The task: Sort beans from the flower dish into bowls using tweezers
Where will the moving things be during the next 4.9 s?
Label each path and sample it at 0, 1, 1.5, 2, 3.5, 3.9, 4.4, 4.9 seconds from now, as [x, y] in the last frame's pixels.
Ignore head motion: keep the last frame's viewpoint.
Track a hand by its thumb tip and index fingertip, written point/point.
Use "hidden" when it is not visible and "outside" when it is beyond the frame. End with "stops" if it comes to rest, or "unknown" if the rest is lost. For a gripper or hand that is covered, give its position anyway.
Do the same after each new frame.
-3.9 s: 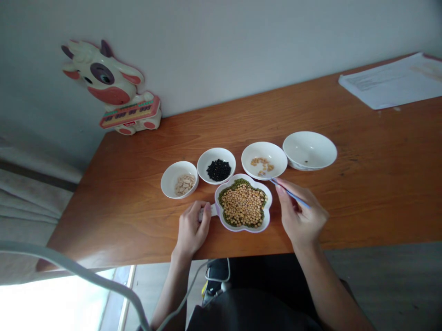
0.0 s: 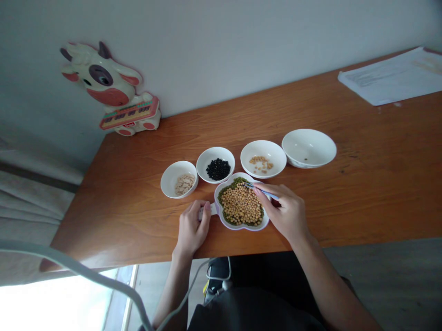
light blue tweezers: [264, 191] [285, 191] [266, 192] [264, 192] [261, 192] [260, 190] [261, 191] [281, 188]
right hand: [258, 192]/[251, 185] [272, 189]/[268, 179] [259, 192]/[252, 187] [259, 193]/[252, 187] [256, 192]/[250, 186] [254, 190]/[249, 184] [256, 191]/[249, 186] [270, 187]/[267, 177]

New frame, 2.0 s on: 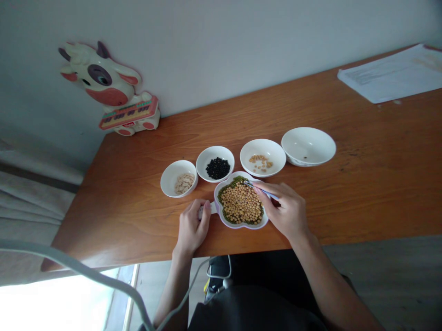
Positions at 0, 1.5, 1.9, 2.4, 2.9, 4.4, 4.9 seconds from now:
light blue tweezers: [264, 190] [261, 190] [260, 189] [260, 189] [280, 186] [258, 189] [263, 186]
right hand: [259, 191]/[251, 185] [256, 191]/[249, 184] [254, 188]/[248, 183] [256, 189]/[249, 184] [270, 185]/[266, 176] [254, 188]/[247, 183] [256, 186]/[251, 180]

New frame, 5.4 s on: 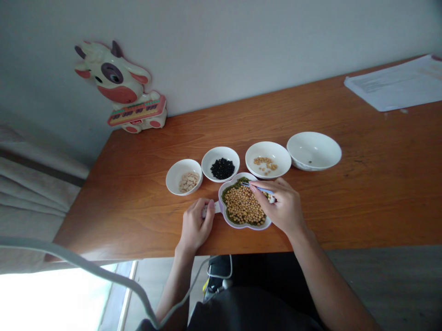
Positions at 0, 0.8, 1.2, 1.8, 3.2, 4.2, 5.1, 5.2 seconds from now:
light blue tweezers: [260, 188] [260, 188] [261, 188] [261, 188] [261, 190] [291, 183] [264, 190] [264, 190]
right hand: [254, 188]/[248, 184] [255, 188]/[248, 185] [254, 188]/[248, 185] [255, 187]/[248, 184] [254, 191]/[250, 187] [281, 180]/[280, 172] [258, 191]/[253, 187] [258, 191]/[253, 187]

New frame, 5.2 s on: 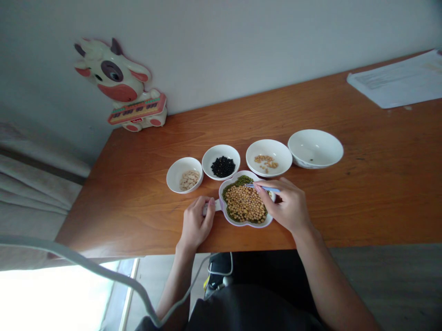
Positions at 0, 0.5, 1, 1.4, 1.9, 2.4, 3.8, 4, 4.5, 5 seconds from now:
light blue tweezers: [264, 188] [294, 181] [277, 186] [267, 187] [266, 187] [278, 187] [268, 186] stops
right hand: [258, 188]/[254, 185] [281, 180]/[279, 171] [267, 185]/[264, 180] [262, 187]/[258, 185] [260, 188]/[256, 186] [268, 186]/[264, 181] [262, 188]/[258, 185] stops

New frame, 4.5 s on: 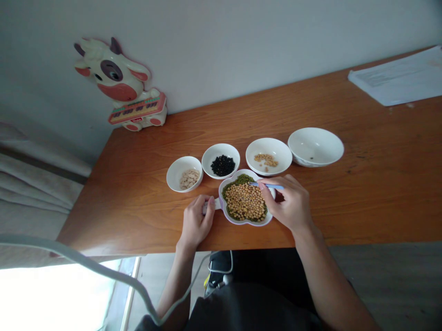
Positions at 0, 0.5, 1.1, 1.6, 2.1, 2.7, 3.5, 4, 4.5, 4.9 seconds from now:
light blue tweezers: [267, 185] [267, 185] [292, 179] [265, 185] [264, 187] [264, 187] [265, 187] [277, 185] [262, 188] [259, 188]
right hand: [262, 186]/[258, 184] [261, 186]/[257, 184] [281, 178]/[279, 170] [260, 187]/[255, 183] [258, 189]/[254, 186] [258, 188]/[253, 185] [259, 188]/[253, 186] [267, 185]/[263, 179] [256, 188]/[251, 181] [254, 188]/[249, 184]

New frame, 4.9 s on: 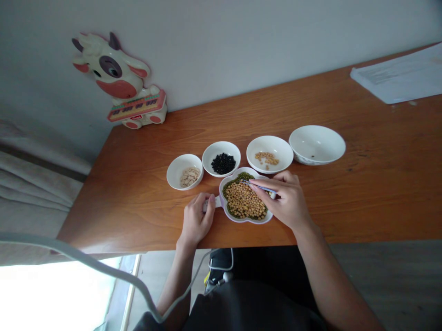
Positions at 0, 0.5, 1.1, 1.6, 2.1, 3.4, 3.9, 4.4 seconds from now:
light blue tweezers: [260, 186] [259, 186] [265, 185] [289, 178] [260, 187] [262, 185] [261, 185] [266, 185]
right hand: [254, 186]/[250, 181] [254, 186]/[249, 181] [260, 185]/[255, 180] [278, 176]/[276, 168] [255, 187]/[251, 184] [256, 186]/[252, 184] [255, 186]/[250, 183] [261, 184]/[255, 181]

